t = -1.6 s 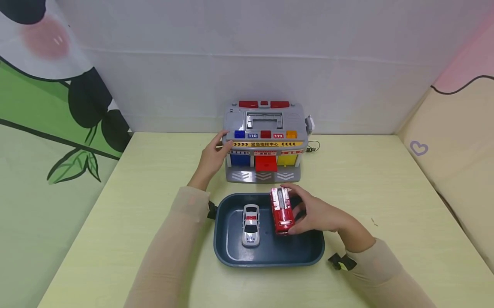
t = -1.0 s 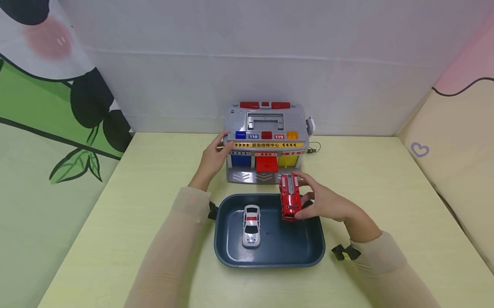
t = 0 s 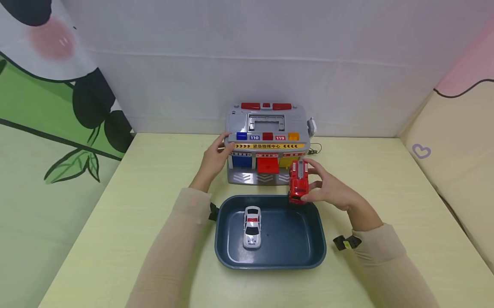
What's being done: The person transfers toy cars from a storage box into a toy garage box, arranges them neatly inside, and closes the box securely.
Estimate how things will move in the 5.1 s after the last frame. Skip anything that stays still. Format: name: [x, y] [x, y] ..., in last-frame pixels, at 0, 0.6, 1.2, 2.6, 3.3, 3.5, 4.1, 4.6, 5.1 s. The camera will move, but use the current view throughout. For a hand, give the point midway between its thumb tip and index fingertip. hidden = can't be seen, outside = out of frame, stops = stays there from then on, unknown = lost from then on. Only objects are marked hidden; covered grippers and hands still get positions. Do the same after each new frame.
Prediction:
red toy fire truck: [299, 182] [305, 177] [307, 176] [285, 177] [275, 180] [273, 181] [269, 181] stops
right hand: [295, 177] [301, 173] [303, 172] [279, 174] [271, 174] [269, 174] [265, 175] stops

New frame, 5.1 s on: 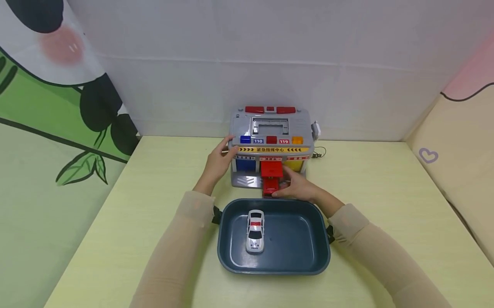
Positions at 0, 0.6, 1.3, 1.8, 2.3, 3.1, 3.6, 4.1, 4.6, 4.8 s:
right hand: [266, 178] [268, 179] [268, 179] [269, 177] [269, 179] [270, 179] [271, 172] [271, 168] [271, 171] [272, 166]

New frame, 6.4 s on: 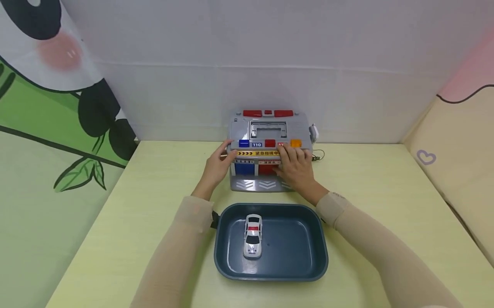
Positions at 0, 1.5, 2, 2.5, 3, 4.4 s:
right hand: [269, 157] [285, 148] [291, 146] stops

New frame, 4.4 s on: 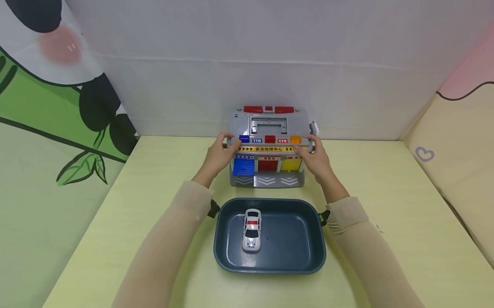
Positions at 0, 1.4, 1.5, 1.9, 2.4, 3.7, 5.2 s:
left hand: [231, 138] [227, 155] [227, 156] [226, 165] [229, 175] [247, 219] [246, 224]

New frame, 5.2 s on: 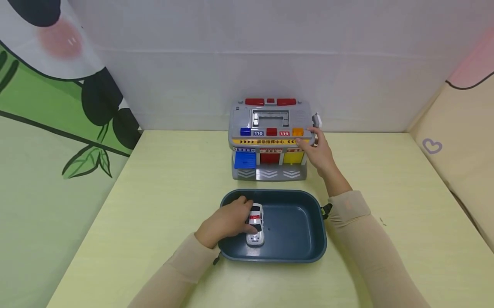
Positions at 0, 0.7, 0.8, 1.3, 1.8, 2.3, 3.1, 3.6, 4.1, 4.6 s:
white toy police car: [255, 224] [258, 221] [259, 220] [261, 219] [259, 216] [251, 204] [240, 186] [239, 178] [243, 176] [245, 177]
left hand: [248, 217] [251, 214] [252, 213] [255, 212] [253, 206] [243, 194] [231, 176] [231, 169] [235, 165] [237, 168]

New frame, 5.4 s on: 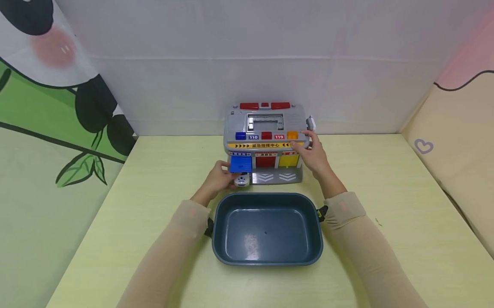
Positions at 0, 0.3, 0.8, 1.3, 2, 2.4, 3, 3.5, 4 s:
left hand: [230, 170] [229, 169] [230, 166] [225, 163] [222, 159] [218, 149] [229, 145] stops

